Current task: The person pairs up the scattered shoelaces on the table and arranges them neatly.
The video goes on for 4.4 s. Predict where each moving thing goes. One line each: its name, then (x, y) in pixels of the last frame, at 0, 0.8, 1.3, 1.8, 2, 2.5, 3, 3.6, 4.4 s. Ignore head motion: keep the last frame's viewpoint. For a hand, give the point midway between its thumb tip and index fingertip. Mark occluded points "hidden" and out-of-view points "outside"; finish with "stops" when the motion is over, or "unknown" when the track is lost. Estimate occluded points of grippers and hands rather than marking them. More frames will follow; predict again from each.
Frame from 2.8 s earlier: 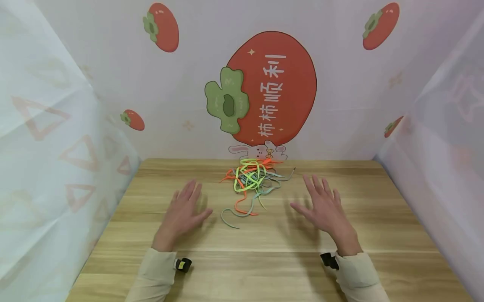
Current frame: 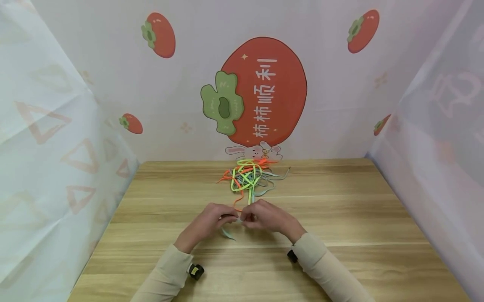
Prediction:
mint green shoelace: (239, 219) (247, 220) (250, 217) (251, 216) (248, 217) (241, 215) (238, 211) (243, 209) (249, 208)
left hand: (234, 222) (220, 219) (214, 219) (203, 221) (197, 222) (179, 218) (170, 214) (168, 213) (166, 212)
right hand: (239, 226) (246, 226) (257, 222) (264, 220) (264, 220) (267, 218) (278, 214) (303, 211) (327, 211)

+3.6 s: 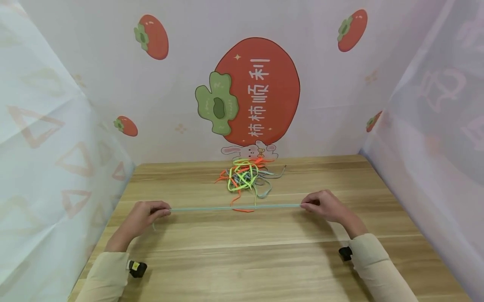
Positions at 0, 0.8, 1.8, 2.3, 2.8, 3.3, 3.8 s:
mint green shoelace: (240, 207) (247, 207) (251, 212) (253, 213) stops
right hand: (299, 208) (323, 207) (340, 210) stops

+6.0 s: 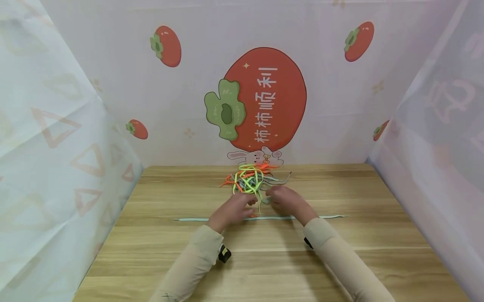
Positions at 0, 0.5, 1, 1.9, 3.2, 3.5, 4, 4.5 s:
mint green shoelace: (259, 191) (262, 198) (260, 199) (261, 201) (257, 203) stops
left hand: (253, 208) (255, 204) (260, 203) (255, 206) (237, 209) (229, 211) (218, 213) (209, 212)
right hand: (267, 201) (264, 205) (259, 205) (261, 204) (280, 205) (286, 205) (293, 205) (302, 201)

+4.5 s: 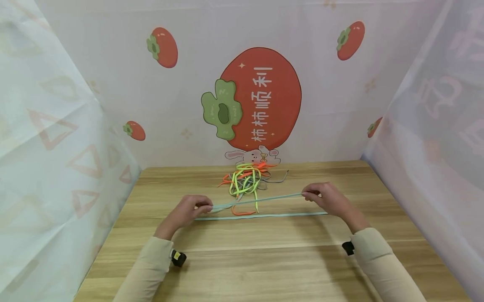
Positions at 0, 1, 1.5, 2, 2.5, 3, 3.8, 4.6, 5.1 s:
mint green shoelace: (253, 200) (254, 202) (257, 201) (259, 202) (260, 206) (258, 212) (258, 219) stops
left hand: (208, 211) (195, 210) (188, 211) (180, 209) (171, 216) (163, 221) (164, 227) (168, 226) (170, 226)
right hand: (300, 198) (315, 199) (323, 199) (333, 200) (343, 202) (346, 208) (346, 216) stops

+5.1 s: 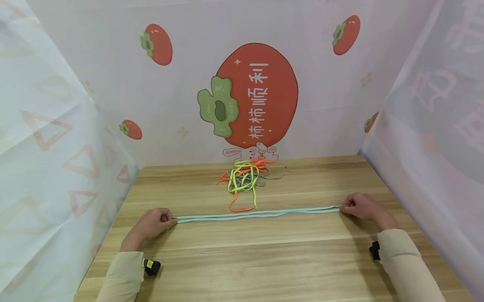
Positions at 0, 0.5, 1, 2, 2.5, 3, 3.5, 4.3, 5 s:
orange shoelace: (236, 196) (236, 196) (236, 196) (236, 196) (241, 203) (247, 196) (248, 198) (250, 195) (252, 193)
left hand: (169, 225) (166, 215) (189, 202) (232, 213) (236, 210) (243, 203) (239, 205) (231, 202) (223, 200)
right hand: (342, 213) (335, 203) (298, 194) (247, 204) (242, 207) (242, 202) (249, 200) (264, 197) (280, 193)

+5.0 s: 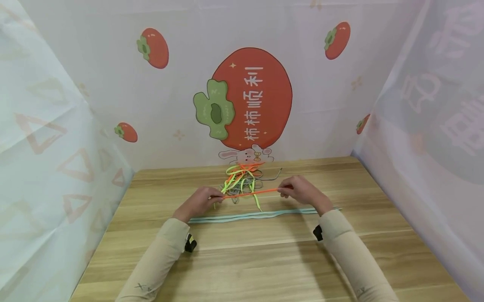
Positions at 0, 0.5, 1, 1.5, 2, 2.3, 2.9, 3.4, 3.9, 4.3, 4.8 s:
orange shoelace: (248, 194) (250, 191) (253, 190) (256, 191) (257, 191) (257, 193) (256, 198) (253, 203) (250, 209) (250, 216) (250, 221)
left hand: (219, 201) (214, 200) (208, 199) (200, 198) (189, 201) (182, 202) (169, 206) (160, 212) (152, 219) (151, 227) (154, 232)
right hand: (275, 193) (289, 191) (301, 188) (314, 189) (322, 190) (326, 191) (336, 196) (336, 200) (336, 205) (341, 213) (341, 217)

